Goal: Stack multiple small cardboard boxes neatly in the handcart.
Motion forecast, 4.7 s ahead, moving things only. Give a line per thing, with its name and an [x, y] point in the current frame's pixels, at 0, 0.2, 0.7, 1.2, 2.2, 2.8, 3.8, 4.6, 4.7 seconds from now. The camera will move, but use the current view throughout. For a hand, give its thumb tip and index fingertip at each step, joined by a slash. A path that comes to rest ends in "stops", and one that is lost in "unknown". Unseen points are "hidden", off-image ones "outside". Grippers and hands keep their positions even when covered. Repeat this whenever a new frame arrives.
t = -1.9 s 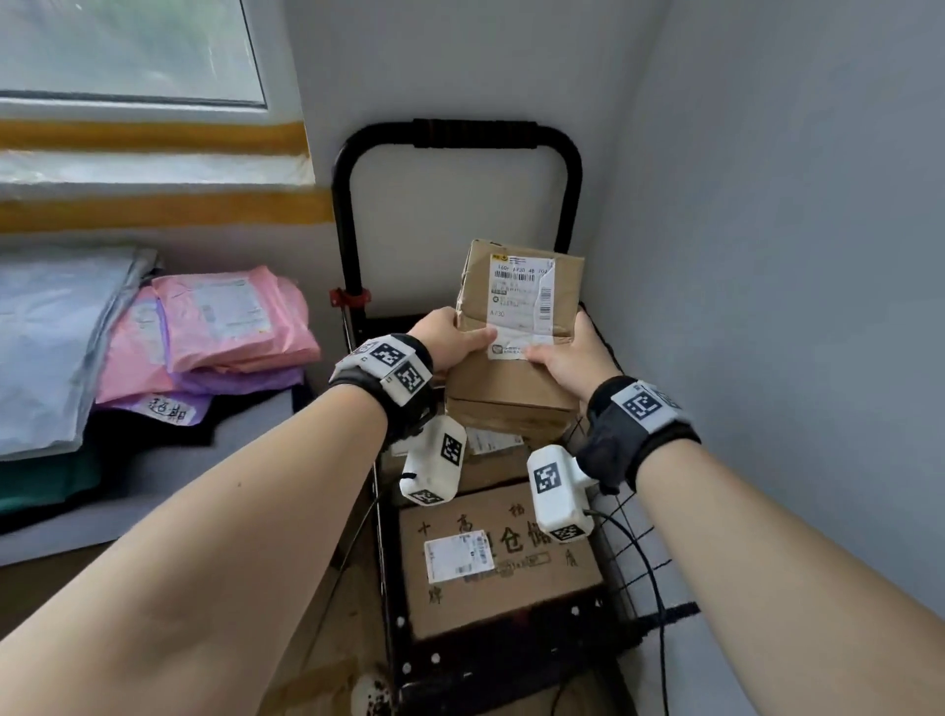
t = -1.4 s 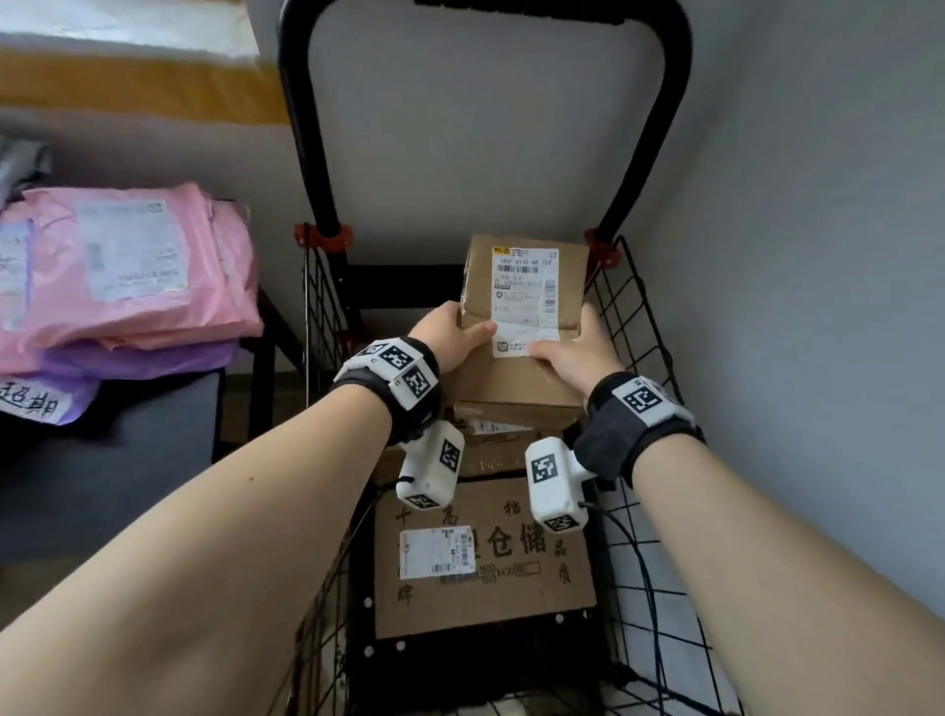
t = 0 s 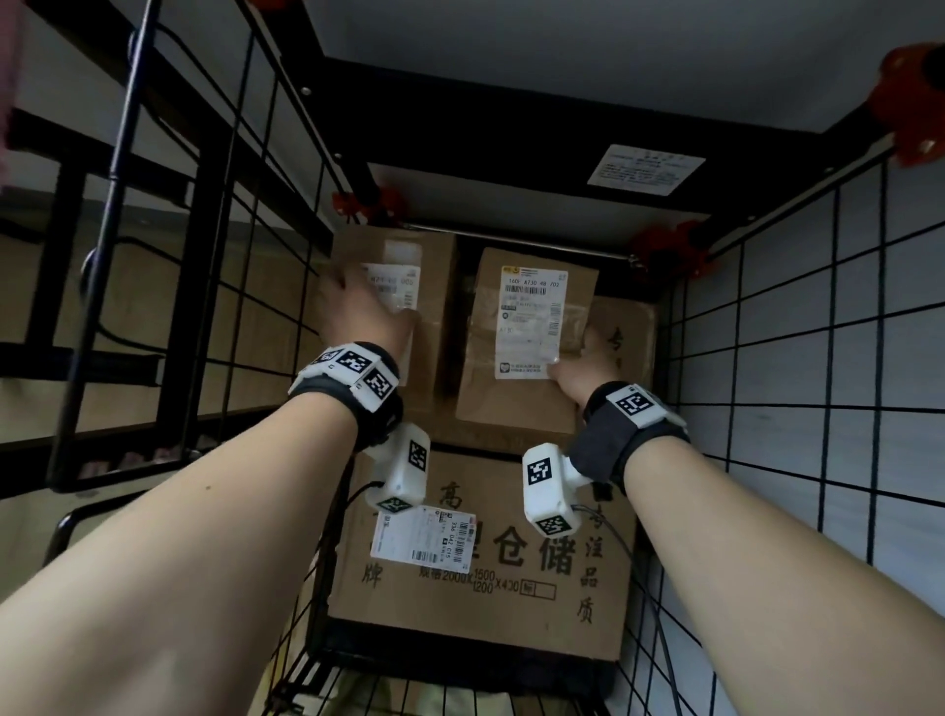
small cardboard box with wrinkled yellow-marked label: [526, 338] [514, 336] [532, 337] [528, 340] [474, 496] stops
small cardboard box with taped white label: [396, 313] [395, 321] [411, 328] [406, 326] [416, 361] [416, 361] hidden hidden hidden
left hand: [412, 313]/[360, 269] [417, 333]/[350, 263] [425, 358]/[364, 265] [420, 356]/[360, 264] [309, 344]/[366, 172] unknown
right hand: [553, 367]/[577, 326] [539, 362]/[567, 320] [565, 360]/[586, 322] [560, 364]/[587, 326] [467, 412]/[548, 291] unknown

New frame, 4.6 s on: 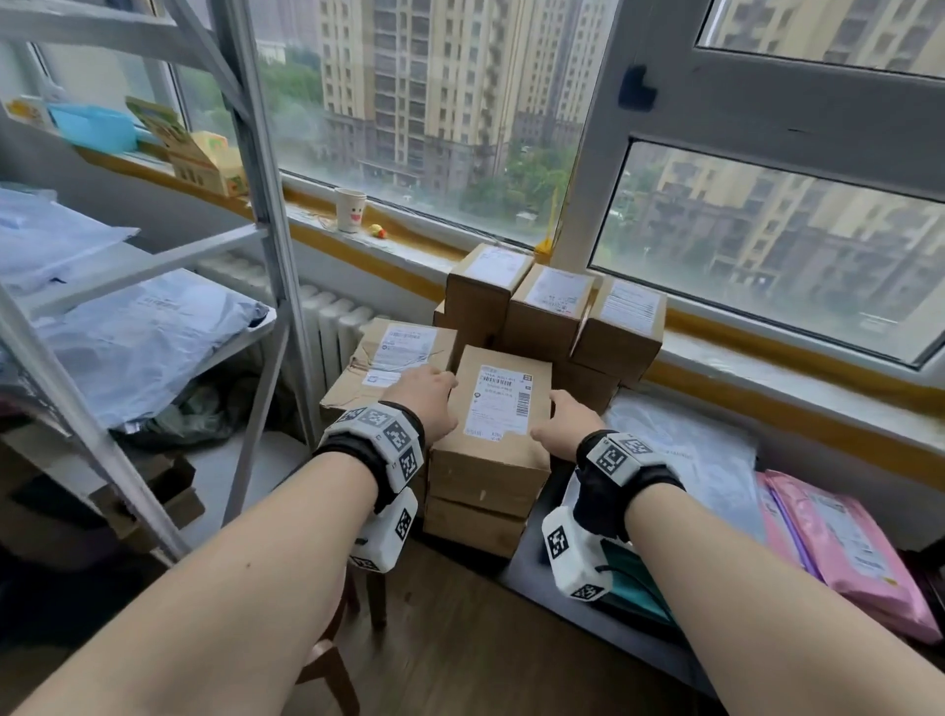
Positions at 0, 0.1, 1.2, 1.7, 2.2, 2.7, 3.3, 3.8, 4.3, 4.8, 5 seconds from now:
small cardboard box with torn white label: [495, 419] [494, 420] [513, 417] [582, 434] [752, 506] outside outside outside outside outside outside
left hand: [449, 410]/[453, 376] [460, 404]/[460, 380] [493, 391]/[472, 366] [578, 426]/[547, 375] [775, 533]/[729, 471] outside outside outside outside outside outside
right hand: [540, 426]/[550, 401] [534, 420]/[551, 401] [543, 405]/[542, 411] [614, 449]/[623, 430] [839, 576]/[840, 526] outside outside outside outside outside outside

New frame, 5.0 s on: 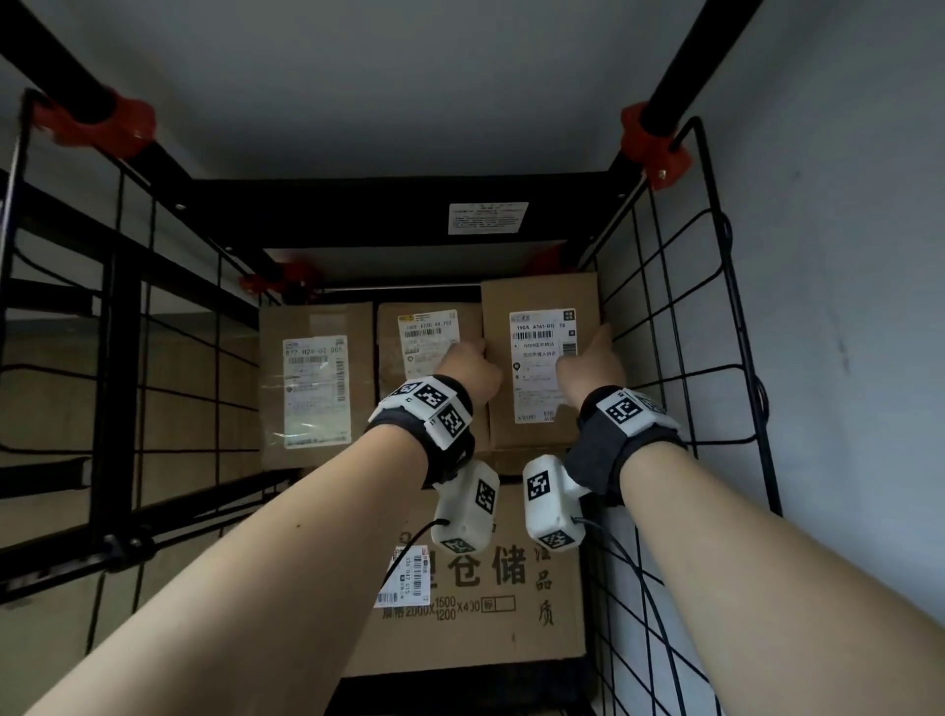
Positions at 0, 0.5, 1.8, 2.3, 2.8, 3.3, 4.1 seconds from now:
small cardboard box with torn white label: [540, 362] [537, 374] [536, 382] [536, 382] [536, 382] [536, 382] hidden
left hand: [491, 371]/[494, 362] [492, 372]/[492, 358] [354, 414]/[261, 361] [350, 409]/[266, 361] [332, 407]/[292, 349] [234, 470]/[244, 326] unknown
right hand: [570, 362]/[607, 323] [552, 364]/[578, 315] [490, 423]/[561, 347] [492, 416]/[563, 343] [480, 401]/[504, 338] [368, 484]/[406, 361] unknown

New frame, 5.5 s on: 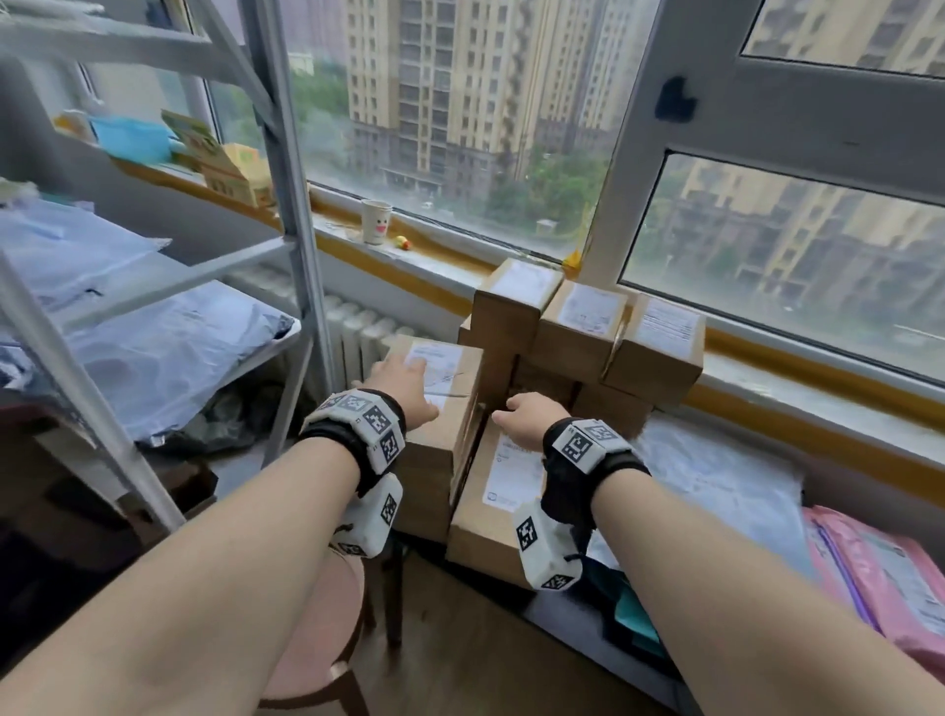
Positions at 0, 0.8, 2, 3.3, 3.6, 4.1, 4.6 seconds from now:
small creased cardboard box with yellow-marked label: [431, 388] [417, 387] [663, 514] outside outside outside outside
left hand: [437, 407]/[422, 365] [396, 372]/[361, 372] [637, 445]/[570, 464] outside outside outside outside
right hand: [495, 412]/[508, 416] [434, 373]/[454, 384] [712, 505]/[725, 493] outside outside outside outside

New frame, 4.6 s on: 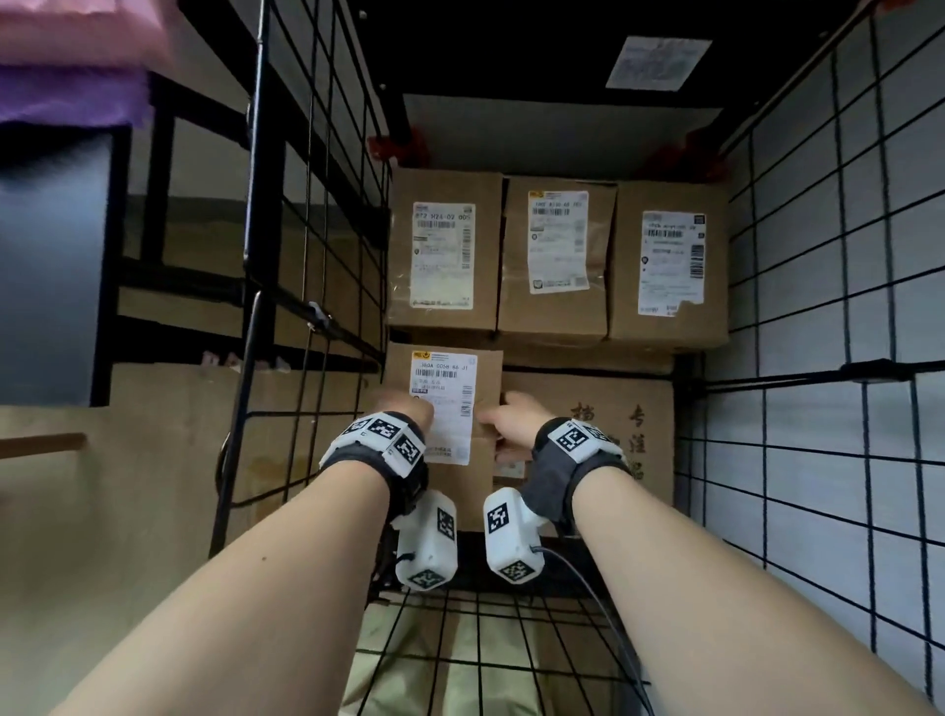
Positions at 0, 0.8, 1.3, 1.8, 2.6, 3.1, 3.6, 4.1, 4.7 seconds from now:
small creased cardboard box with yellow-marked label: [440, 431] [440, 408] [445, 409] [445, 409] [445, 409] [445, 409] hidden hidden hidden
left hand: [416, 408]/[418, 413] [405, 392]/[391, 381] [425, 364]/[403, 341] [415, 226]/[419, 152] unknown
right hand: [476, 417]/[477, 420] [489, 396]/[498, 375] [529, 358]/[520, 339] [586, 248]/[569, 183] unknown

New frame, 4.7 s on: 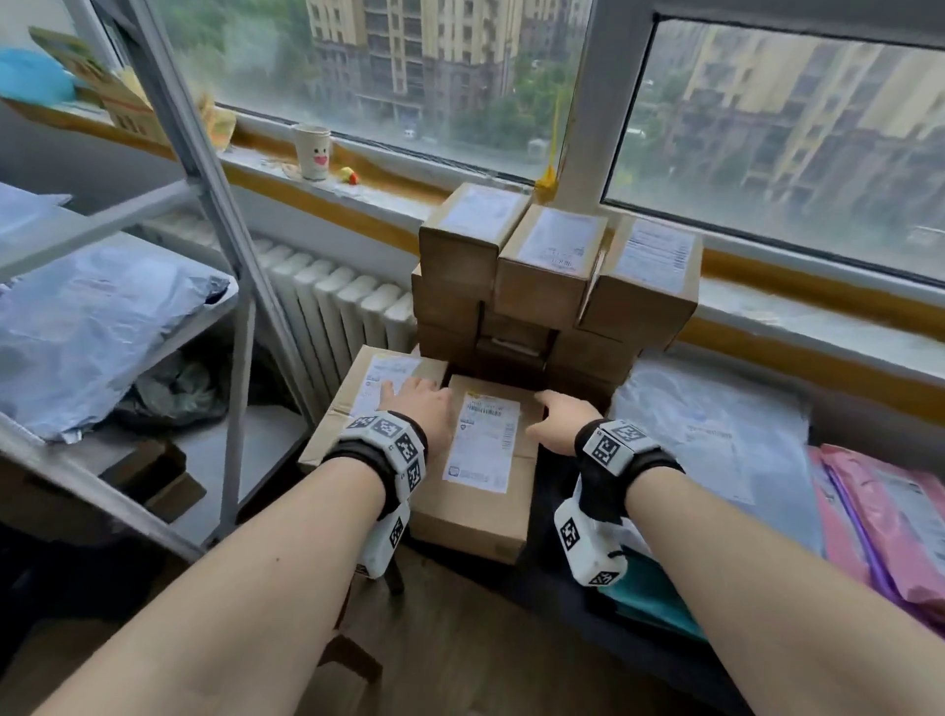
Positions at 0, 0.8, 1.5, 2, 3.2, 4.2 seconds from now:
small cardboard box with smooth yellow-marked label: [478, 461] [503, 465] [516, 450] [553, 453] outside outside
left hand: [446, 423]/[448, 394] [476, 410]/[459, 391] [505, 409]/[467, 387] [544, 409]/[511, 381] outside outside
right hand: [529, 427]/[536, 397] [533, 418]/[548, 424] [542, 425]/[549, 436] [586, 443]/[594, 439] outside outside

